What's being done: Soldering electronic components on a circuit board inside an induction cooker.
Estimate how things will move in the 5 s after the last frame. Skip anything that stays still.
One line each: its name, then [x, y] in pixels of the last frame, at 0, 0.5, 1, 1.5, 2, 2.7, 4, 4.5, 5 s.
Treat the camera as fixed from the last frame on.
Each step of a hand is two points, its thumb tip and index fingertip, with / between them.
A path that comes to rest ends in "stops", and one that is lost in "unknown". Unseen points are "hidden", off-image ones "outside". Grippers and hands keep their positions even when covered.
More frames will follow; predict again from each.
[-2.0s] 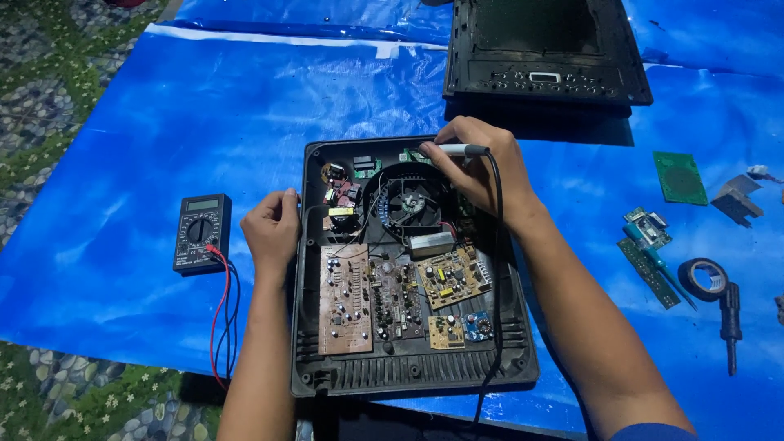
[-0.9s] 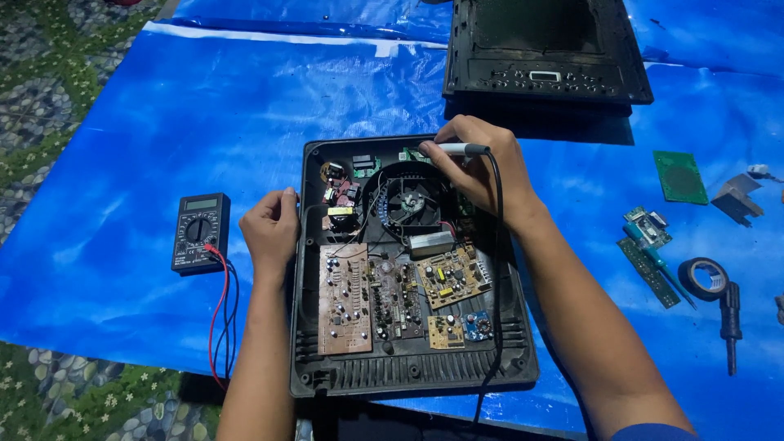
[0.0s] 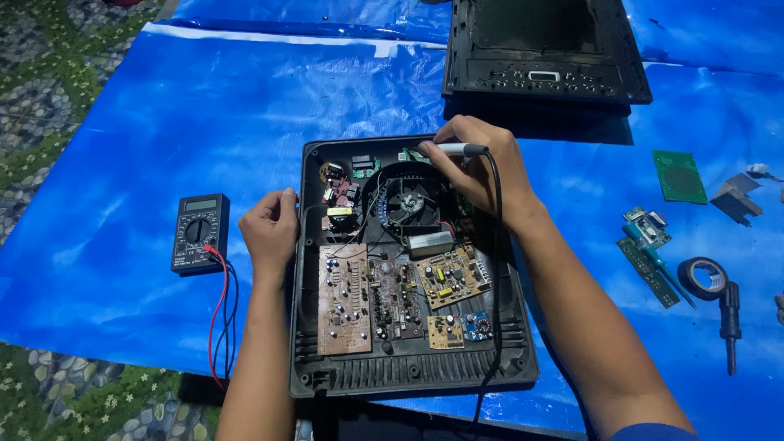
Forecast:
white-handled corded soldering iron: [453, 148] [472, 139] [596, 104] [520, 146] [497, 148] [489, 152] stops
right hand: [427, 145]/[438, 144] [440, 133]/[452, 131] [549, 89]/[571, 89] [484, 160]/[494, 150] [466, 155]/[474, 154] [463, 159]/[469, 157] stops

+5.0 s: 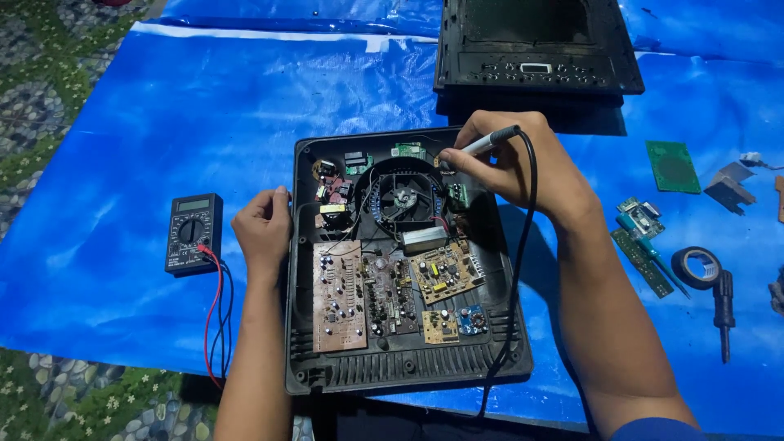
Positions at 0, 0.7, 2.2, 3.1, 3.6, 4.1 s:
white-handled corded soldering iron: [479, 145] [480, 146] [478, 146] [483, 152] [475, 178] [472, 180]
right hand: [453, 153]/[460, 150] [452, 151]/[459, 151] [454, 153]/[460, 151] [450, 160]/[457, 158] [449, 192]/[456, 191] [447, 194]/[454, 193]

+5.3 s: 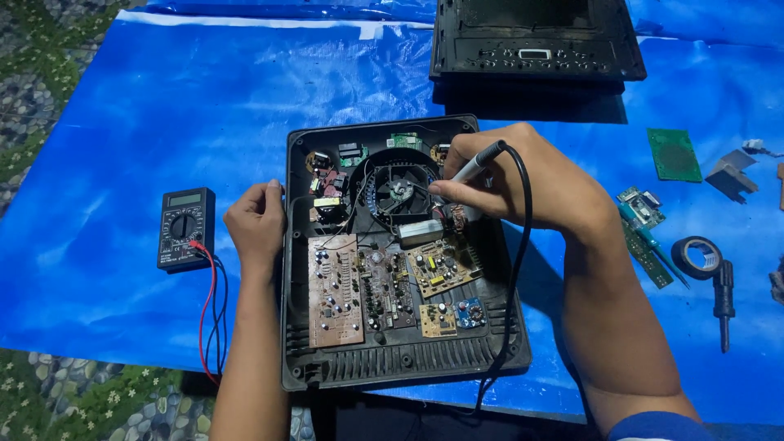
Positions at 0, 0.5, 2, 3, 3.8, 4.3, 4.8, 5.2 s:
white-handled corded soldering iron: [468, 170] [468, 170] [467, 174] [486, 182] [479, 203] stops
right hand: [442, 185]/[448, 184] [442, 184]/[449, 183] [443, 188]/[451, 188] [454, 203]/[471, 194] [455, 226]/[471, 216] stops

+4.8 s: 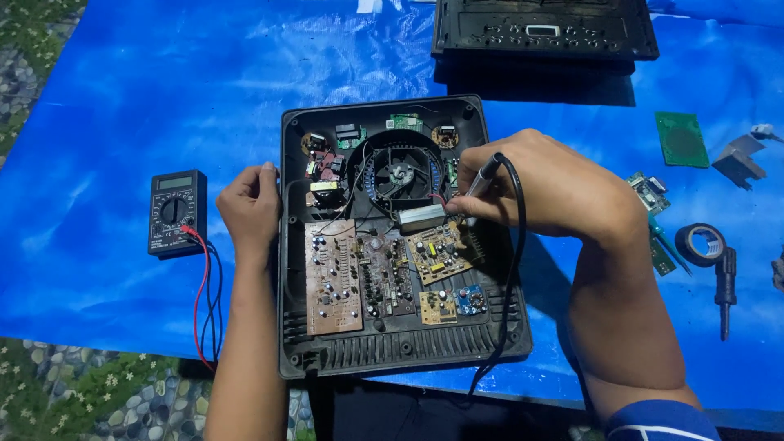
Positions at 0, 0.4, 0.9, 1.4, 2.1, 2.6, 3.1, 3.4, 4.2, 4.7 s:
white-handled corded soldering iron: [478, 186] [478, 184] [478, 184] [488, 184] [494, 183] [493, 190] [488, 208] [483, 210] stops
left hand: [266, 167]/[272, 174] [266, 168]/[271, 173] [265, 167]/[272, 176] [266, 167]/[272, 174] [268, 168]/[272, 174] [266, 174]/[279, 182] [274, 189]/[289, 198] stops
right hand: [457, 211]/[472, 199] [454, 209]/[475, 199] [455, 211]/[476, 202] [462, 207]/[476, 197] [467, 207]/[484, 195] [472, 209]/[477, 209] [469, 234]/[474, 232] [463, 233]/[468, 231] stops

